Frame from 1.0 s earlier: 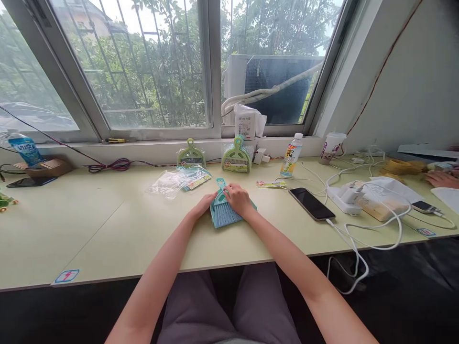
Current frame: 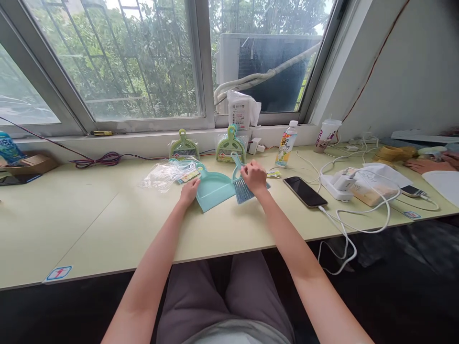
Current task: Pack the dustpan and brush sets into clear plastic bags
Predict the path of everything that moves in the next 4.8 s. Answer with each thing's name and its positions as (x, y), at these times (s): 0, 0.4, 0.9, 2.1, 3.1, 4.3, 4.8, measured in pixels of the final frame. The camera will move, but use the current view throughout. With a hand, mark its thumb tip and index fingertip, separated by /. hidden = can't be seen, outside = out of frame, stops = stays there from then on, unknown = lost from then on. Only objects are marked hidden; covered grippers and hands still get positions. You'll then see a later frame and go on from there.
teal dustpan: (214, 188) (215, 192) (216, 192) (235, 197) (211, 180) (201, 179) (209, 180)
teal hand brush: (242, 182) (252, 189) (255, 189) (234, 197) (212, 181) (202, 180) (211, 181)
colorful label card: (273, 175) (273, 175) (273, 175) (273, 175) (265, 176) (227, 184) (221, 178)
left hand: (200, 179)/(203, 185) (200, 183)/(199, 185) (198, 183)/(197, 192) (208, 192)/(216, 193) (204, 180)/(203, 175) (197, 180)/(192, 176) (207, 179)/(201, 177)
right hand: (243, 167)/(244, 172) (246, 179)/(251, 179) (248, 181)/(251, 180) (222, 192)/(225, 191) (245, 180)/(248, 176) (228, 186)/(229, 185) (229, 172)/(232, 168)

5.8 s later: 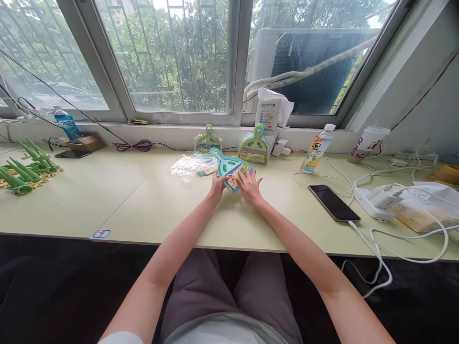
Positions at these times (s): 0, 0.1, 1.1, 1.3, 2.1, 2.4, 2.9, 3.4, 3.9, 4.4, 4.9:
teal dustpan: (231, 170) (231, 170) (234, 170) (236, 171) (237, 168) (239, 171) (239, 171) (238, 178) (236, 179) (240, 171) (240, 164)
teal hand brush: (232, 170) (232, 170) (235, 171) (236, 171) (238, 169) (240, 170) (240, 170) (238, 177) (236, 178) (240, 170) (241, 163)
clear plastic bag: (184, 167) (184, 167) (184, 167) (184, 167) (184, 167) (181, 168) (206, 168) (202, 168) (200, 167) (226, 157) (234, 153)
left hand: (230, 177)/(224, 168) (230, 176)/(225, 169) (232, 180)/(228, 170) (231, 178)/(227, 168) (231, 175)/(230, 166) (205, 170)/(204, 162) (199, 175)/(209, 179) (209, 180)/(210, 174) (203, 176)/(210, 170) (222, 173)/(225, 164) (227, 169)/(229, 164)
right hand: (236, 177)/(238, 171) (236, 177)/(238, 171) (235, 177)/(243, 176) (243, 172)/(249, 172) (245, 175)/(247, 174) (245, 176)/(248, 174) (246, 178)/(248, 175) (245, 181)/(246, 178) (244, 182)/(245, 179) (244, 178)/(247, 175) (245, 173)/(248, 173)

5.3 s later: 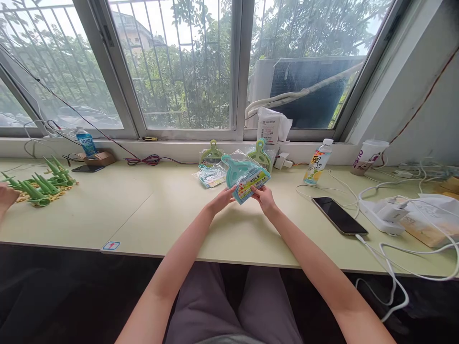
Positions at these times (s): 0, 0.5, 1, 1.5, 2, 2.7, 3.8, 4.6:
colorful label card: (251, 183) (251, 182) (251, 180) (252, 181) (252, 182) (251, 183) (240, 188) (246, 187)
clear plastic bag: (242, 169) (244, 170) (245, 168) (248, 171) (247, 173) (246, 175) (238, 183) (247, 182)
left hand: (236, 186)/(243, 184) (234, 181)/(237, 176) (244, 187)/(229, 171) (248, 192)/(247, 183) (244, 189)/(246, 184) (244, 192)/(240, 183) (230, 190)/(233, 189) (236, 189)/(233, 177)
right hand: (249, 185)/(253, 185) (249, 185)/(253, 185) (251, 183)/(253, 182) (252, 184)/(255, 182) (251, 184)/(253, 182) (250, 186)/(253, 184) (257, 183)/(256, 184) (259, 188)/(260, 183)

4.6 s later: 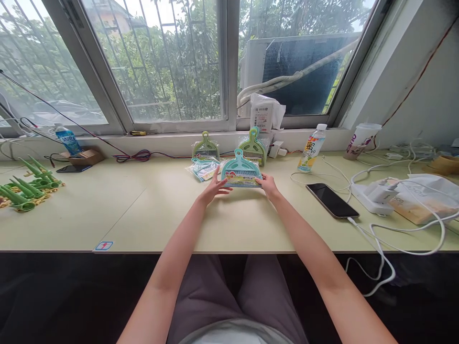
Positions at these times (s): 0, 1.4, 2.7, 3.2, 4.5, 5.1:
teal dustpan: (240, 171) (244, 161) (249, 151) stops
teal hand brush: (240, 170) (245, 162) (250, 152) stops
colorful label card: (240, 179) (242, 171) (246, 159) (250, 160) stops
clear plastic bag: (240, 173) (244, 163) (249, 151) stops
bagged teal dustpan set: (204, 169) (204, 169) (204, 169) (204, 169) (227, 184) (230, 180)
left hand: (229, 181)/(226, 169) (224, 179)/(226, 175) (230, 175)/(230, 169) (227, 176)/(230, 172) (213, 177)/(208, 176) (221, 181)/(220, 178)
right hand: (253, 178)/(254, 174) (260, 176)/(260, 170) (261, 160)/(266, 159) (248, 165)/(249, 170) (242, 189)/(239, 182) (248, 178)/(254, 169)

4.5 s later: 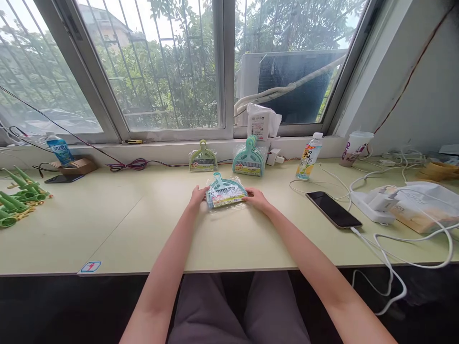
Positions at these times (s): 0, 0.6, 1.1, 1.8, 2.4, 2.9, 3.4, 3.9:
bagged teal dustpan set: (225, 193) (229, 190) (227, 181) (234, 190) (233, 190) (229, 198) (231, 193) (239, 183)
left hand: (211, 187)/(206, 186) (220, 191)/(219, 187) (218, 186)/(217, 179) (214, 186)/(213, 187) (211, 185)/(209, 188) (212, 183)/(211, 186) (205, 181)/(205, 185) (216, 193)/(214, 191)
right hand: (241, 199)/(238, 191) (247, 187)/(253, 178) (241, 185)/(245, 186) (243, 187)/(246, 183) (243, 187)/(245, 184) (240, 192)/(239, 187) (243, 188)/(244, 182) (251, 180)/(255, 178)

